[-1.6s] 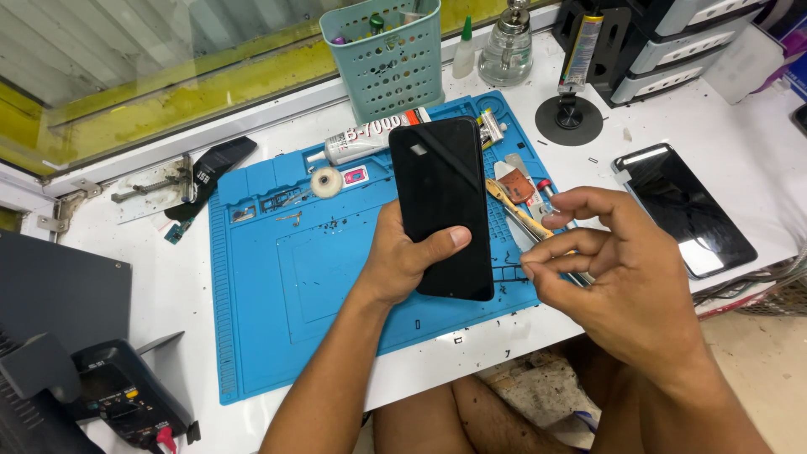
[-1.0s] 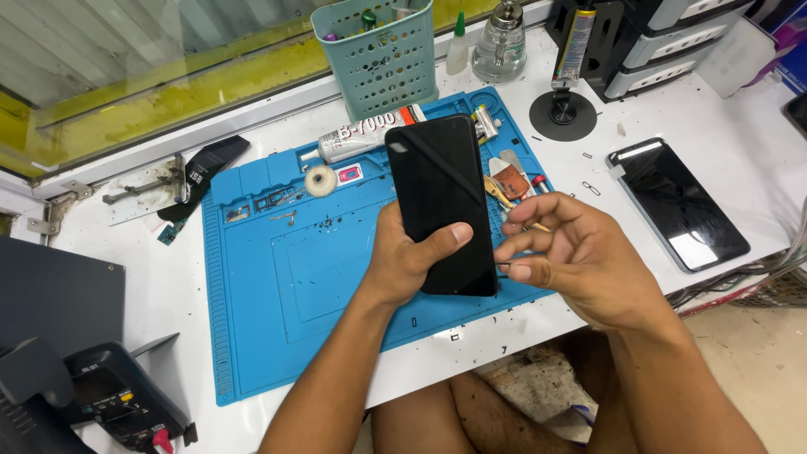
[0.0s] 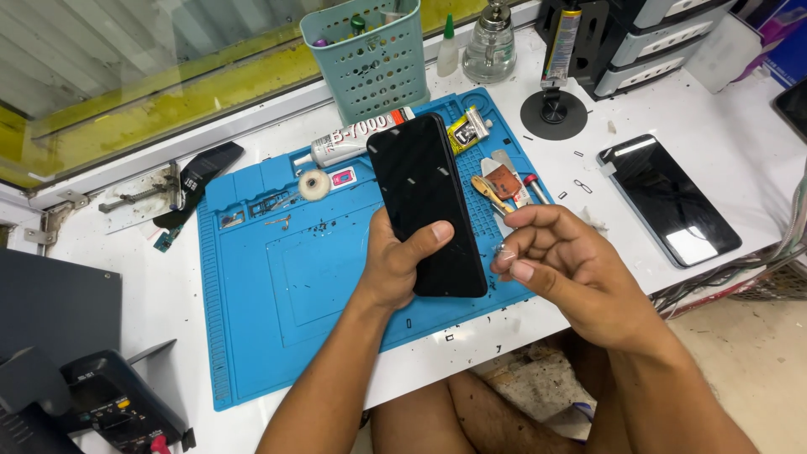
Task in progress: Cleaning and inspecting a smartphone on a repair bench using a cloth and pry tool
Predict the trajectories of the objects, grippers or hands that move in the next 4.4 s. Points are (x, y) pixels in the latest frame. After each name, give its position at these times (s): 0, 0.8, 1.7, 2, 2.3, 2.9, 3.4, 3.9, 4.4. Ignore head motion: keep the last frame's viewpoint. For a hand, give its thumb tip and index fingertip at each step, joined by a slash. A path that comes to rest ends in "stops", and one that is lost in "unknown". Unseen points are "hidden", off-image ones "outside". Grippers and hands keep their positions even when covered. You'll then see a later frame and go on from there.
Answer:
black smartphone: (427, 206) (468, 227) (472, 231) (472, 231) (472, 230) (442, 209) (433, 208) (451, 216) (453, 216)
small piece of clear tape: (507, 256) (496, 301) (494, 304) (491, 300) (490, 298) (489, 270) (485, 271) (491, 277) (491, 277)
left hand: (448, 227)/(449, 202) (485, 249)/(464, 240) (485, 254)/(468, 240) (484, 252)/(468, 239) (484, 251)/(472, 234) (467, 223)/(443, 228) (461, 217)/(443, 219) (474, 231)/(459, 227) (478, 230)/(461, 227)
right hand: (517, 269)/(505, 222) (510, 302)/(510, 217) (502, 307)/(497, 219) (496, 303)/(506, 290) (494, 301)/(497, 283) (502, 269)/(493, 273) (502, 269)/(494, 275) (502, 273)/(496, 281) (500, 281)/(499, 282)

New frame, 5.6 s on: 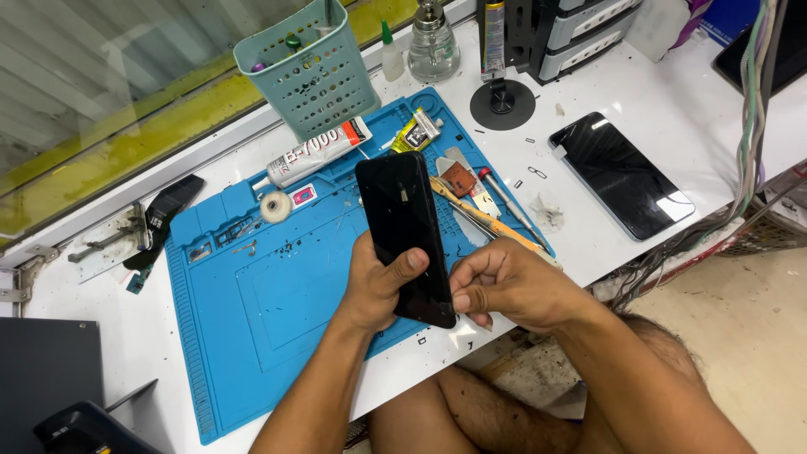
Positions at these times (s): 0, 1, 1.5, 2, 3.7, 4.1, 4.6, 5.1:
black smartphone: (406, 240) (391, 229) (395, 241) (395, 240) (386, 231) (409, 249) (430, 261) (440, 264)
small piece of clear tape: (448, 308) (439, 286) (441, 298) (438, 299) (436, 284) (446, 319) (443, 335) (445, 336)
left hand: (427, 246)/(410, 251) (396, 236)/(395, 209) (403, 243)/(403, 214) (402, 243)/(403, 208) (397, 238)/(392, 212) (415, 254)/(421, 220) (432, 273)/(429, 247) (439, 278)/(438, 251)
right hand: (450, 304)/(452, 307) outside outside outside unknown

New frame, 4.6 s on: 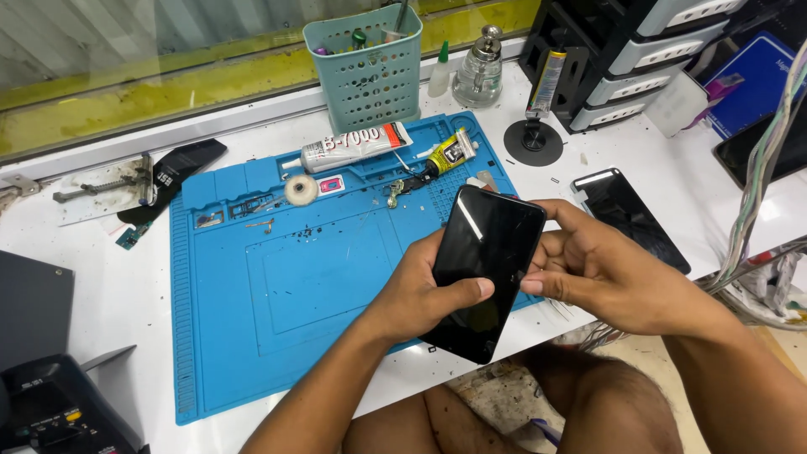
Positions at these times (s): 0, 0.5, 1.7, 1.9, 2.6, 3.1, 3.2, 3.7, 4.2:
black smartphone: (483, 274) (488, 279) (489, 291) (487, 294) (486, 312) (457, 265) (447, 266) (447, 272) (450, 275)
left hand: (489, 285)/(481, 260) (491, 291)/(487, 266) (510, 299)/(510, 287) (511, 300)/(514, 285) (502, 301)/(504, 303) (442, 226)/(439, 211) (439, 221)/(437, 217) (445, 229)/(445, 223) (448, 235)/(443, 229)
right hand: (526, 285)/(503, 218) (520, 292)/(504, 237) (526, 306)/(507, 270) (526, 308)/(499, 263) (529, 302)/(510, 253) (501, 301)/(488, 257) (548, 288)/(532, 252) (738, 79)/(735, 82) (735, 78)/(730, 80)

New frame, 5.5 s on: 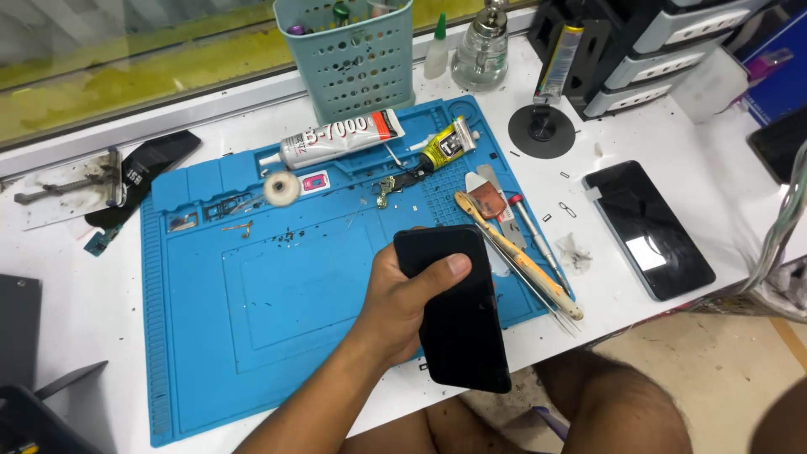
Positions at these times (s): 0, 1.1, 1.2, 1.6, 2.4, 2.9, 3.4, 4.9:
black smartphone: (453, 309) (455, 335) (457, 335) (459, 339) (459, 365) (451, 370) (445, 265) (425, 230)
left hand: (475, 266)/(463, 260) (487, 300)/(476, 286) (489, 301)/(477, 289) (493, 303)/(481, 292) (486, 317)/(478, 313) (480, 323)/(490, 332) (380, 222)/(460, 240) (450, 258)/(440, 219)
right hand: (764, 212)/(754, 189) (514, 305)/(496, 240) (514, 305)/(497, 241) (498, 293)/(487, 262) (508, 324)/(486, 294) (492, 342)/(465, 269) (531, 246)/(500, 204) (773, 52)/(758, 57)

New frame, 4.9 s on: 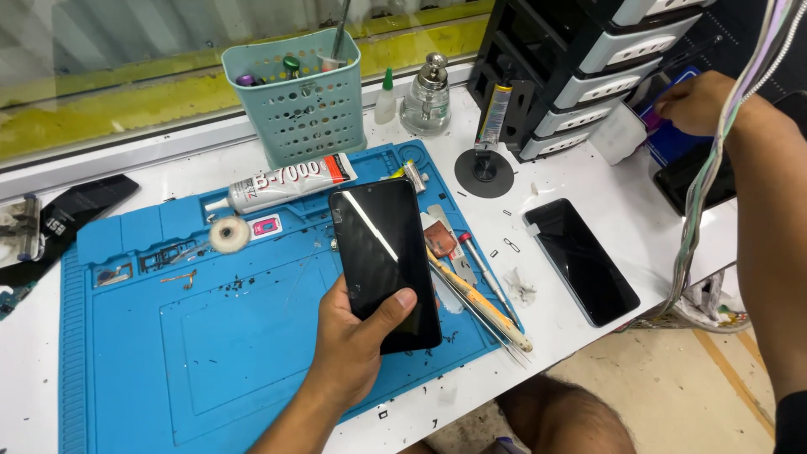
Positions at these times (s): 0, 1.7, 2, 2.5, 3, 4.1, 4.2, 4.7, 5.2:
black smartphone: (385, 266) (374, 252) (381, 253) (403, 264) (414, 266) (421, 284) (417, 285) (391, 270) (405, 278)
small piece of clear tape: (337, 216) (324, 202) (336, 198) (365, 208) (378, 214) hidden hidden hidden hidden
left hand: (410, 293)/(399, 254) (400, 279)/(391, 252) (384, 274)/(389, 266) (380, 278)/(390, 294) (397, 286)/(400, 300) (414, 280)/(419, 288) (411, 275)/(417, 297) (401, 281)/(401, 255) (420, 297)/(413, 260)
right hand: (666, 105)/(656, 108) (646, 219)/(638, 213) (456, 322)/(436, 259) (445, 342)/(435, 257) (436, 346)/(431, 275) (427, 366)/(424, 317) (420, 365)/(423, 313) (755, 213)/(741, 227) (676, 108)/(662, 105)

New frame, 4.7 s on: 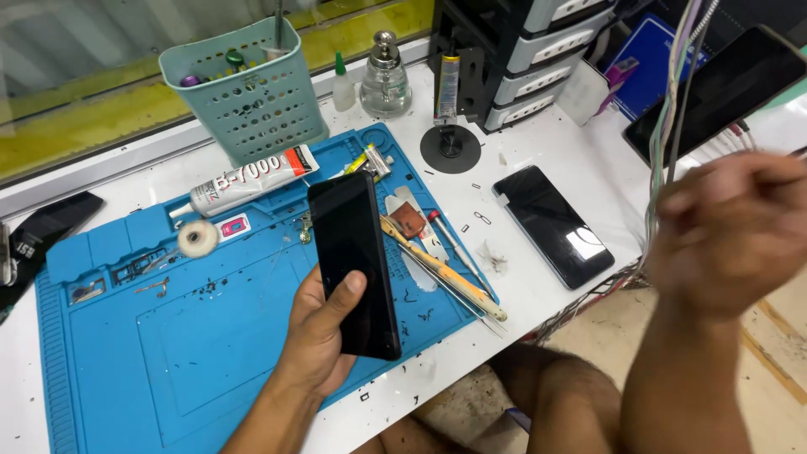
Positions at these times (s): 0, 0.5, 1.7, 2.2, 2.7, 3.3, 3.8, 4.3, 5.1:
black smartphone: (354, 266) (370, 272) (374, 279) (374, 277) (370, 276) (371, 269) (397, 284) (406, 295) (407, 292)
small piece of clear tape: hidden hidden hidden hidden hidden (321, 225) (356, 229) (364, 235) (371, 245)
left hand: (362, 277)/(366, 249) (384, 290)/(380, 253) (385, 292)/(375, 251) (385, 291)/(376, 250) (381, 292)/(379, 255) (389, 292)/(378, 251) (407, 307)/(401, 264) (410, 319)/(406, 277) (416, 315)/(409, 279)
right hand: (709, 169)/(698, 184) (640, 66)/(627, 64) (630, 75)/(645, 74) (639, 80)/(649, 77) (665, 85)/(675, 71) (505, 251)/(489, 214) (447, 295)/(422, 220) (449, 318)/(420, 225) (431, 309)/(413, 263)

